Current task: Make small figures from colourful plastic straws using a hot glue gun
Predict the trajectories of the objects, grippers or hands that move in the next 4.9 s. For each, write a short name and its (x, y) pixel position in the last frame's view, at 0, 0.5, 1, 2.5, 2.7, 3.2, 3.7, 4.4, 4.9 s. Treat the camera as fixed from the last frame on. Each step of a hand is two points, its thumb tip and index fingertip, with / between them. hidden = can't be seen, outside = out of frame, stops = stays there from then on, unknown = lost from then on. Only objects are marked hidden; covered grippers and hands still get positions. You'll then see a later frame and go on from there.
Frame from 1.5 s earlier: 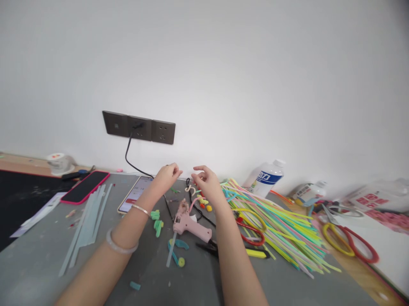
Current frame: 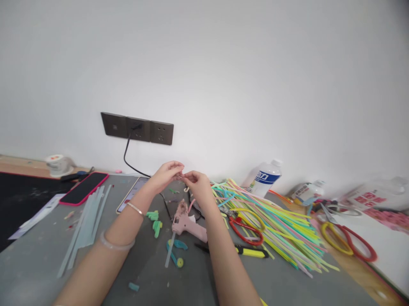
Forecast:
left hand: (186, 168)/(184, 169) (177, 167)/(176, 167) (183, 174)/(183, 176) (179, 177)/(176, 186) (175, 177)/(177, 180) (173, 185)/(177, 187) (181, 197)/(180, 192) (176, 188)/(175, 188) (176, 174)/(178, 176)
right hand: (181, 178)/(182, 180) (184, 176)/(186, 180) (189, 175)/(188, 179) (188, 175)/(184, 172) (189, 173)/(187, 169) (194, 167)/(192, 164) (192, 167)/(192, 163) (197, 166)/(196, 163) (197, 167)/(197, 168)

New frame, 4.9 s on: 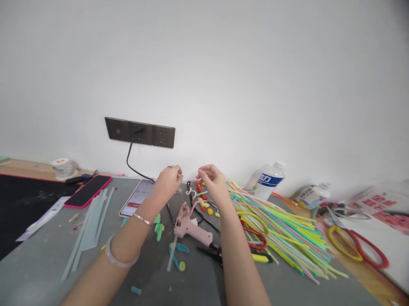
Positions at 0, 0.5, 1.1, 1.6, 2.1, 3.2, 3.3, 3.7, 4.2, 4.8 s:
pink hot glue gun: (187, 226) (187, 226) (187, 226) (186, 224) (203, 211) (216, 207) (217, 207) (202, 210) (224, 204) (210, 211)
yellow and blue pipe-cleaner figure body: (104, 247) (104, 247) (104, 247) (104, 247) (104, 247) (104, 247) (114, 252) (147, 233) (172, 207) (173, 208)
left hand: (178, 177)/(181, 179) (182, 178)/(182, 173) (200, 178)/(201, 173) (195, 170)/(187, 182) (188, 164)/(182, 177) (123, 244)/(113, 244) (122, 253)/(113, 251) (157, 239)/(146, 229) (174, 206)/(174, 205) (172, 205)/(179, 209)
right hand: (199, 170)/(199, 171) (191, 175)/(196, 183) (194, 176)/(191, 178) (191, 243)/(194, 208) (204, 217)/(205, 209) (218, 207)/(214, 215) (219, 207)/(214, 213) (207, 216)/(200, 214) (219, 209)/(219, 218) (210, 222)/(214, 244)

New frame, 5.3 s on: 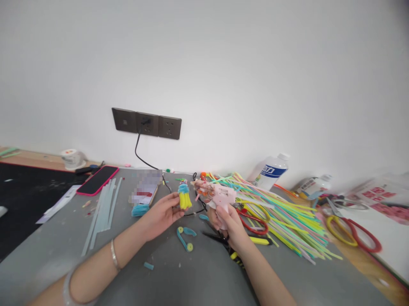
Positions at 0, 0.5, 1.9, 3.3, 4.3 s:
pink hot glue gun: (217, 196) (215, 197) (213, 200) (216, 200) (186, 205)
yellow and blue pipe-cleaner figure body: (185, 196) (182, 196) (183, 197) (183, 195) (159, 175)
left hand: (183, 197)/(183, 196) (184, 199)/(180, 199) (184, 200)/(182, 198) (182, 197)/(181, 196) (160, 177)/(160, 176)
right hand: (218, 205)/(218, 225) (215, 208)/(219, 229) (210, 210)/(205, 215) (213, 210)/(206, 213) (192, 210)/(191, 200)

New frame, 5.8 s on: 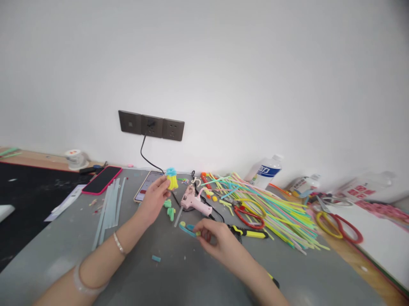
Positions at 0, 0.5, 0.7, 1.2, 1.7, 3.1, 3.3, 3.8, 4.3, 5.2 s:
yellow and blue pipe-cleaner figure body: (172, 178) (182, 189) (187, 198) (190, 206) (189, 207) (184, 192) (184, 191) (185, 192) stops
blue V-shaped pipe-cleaner piece with yellow coiled ends: (189, 232) (224, 192) (218, 190) (209, 194) (202, 201) (188, 181) (187, 180) (188, 181) stops
left hand: (172, 181)/(171, 181) (181, 190)/(181, 190) (186, 196)/(186, 198) (190, 200)/(188, 207) (190, 202)/(190, 207) (182, 189)/(183, 191) (181, 188)/(183, 190) (183, 191)/(183, 192) (183, 193)/(187, 191) (184, 194)/(186, 193)
right hand: (201, 238)/(194, 236) (220, 178)/(220, 183) (209, 175)/(211, 178) (197, 182)/(200, 184) (189, 186)/(192, 191) (193, 182)/(195, 183) (191, 182)/(194, 184) (190, 182)/(196, 187) (189, 184)/(195, 188) (192, 185)/(197, 191)

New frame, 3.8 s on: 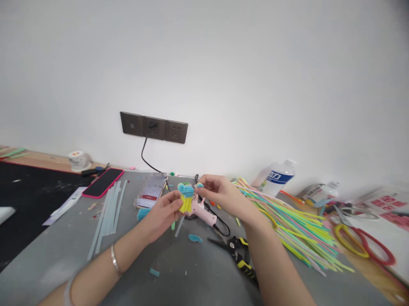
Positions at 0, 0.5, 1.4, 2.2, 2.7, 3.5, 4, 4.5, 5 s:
right hand: (192, 189)/(199, 195) (192, 192)/(198, 196) (194, 193)/(200, 199) (196, 195)/(199, 200) stops

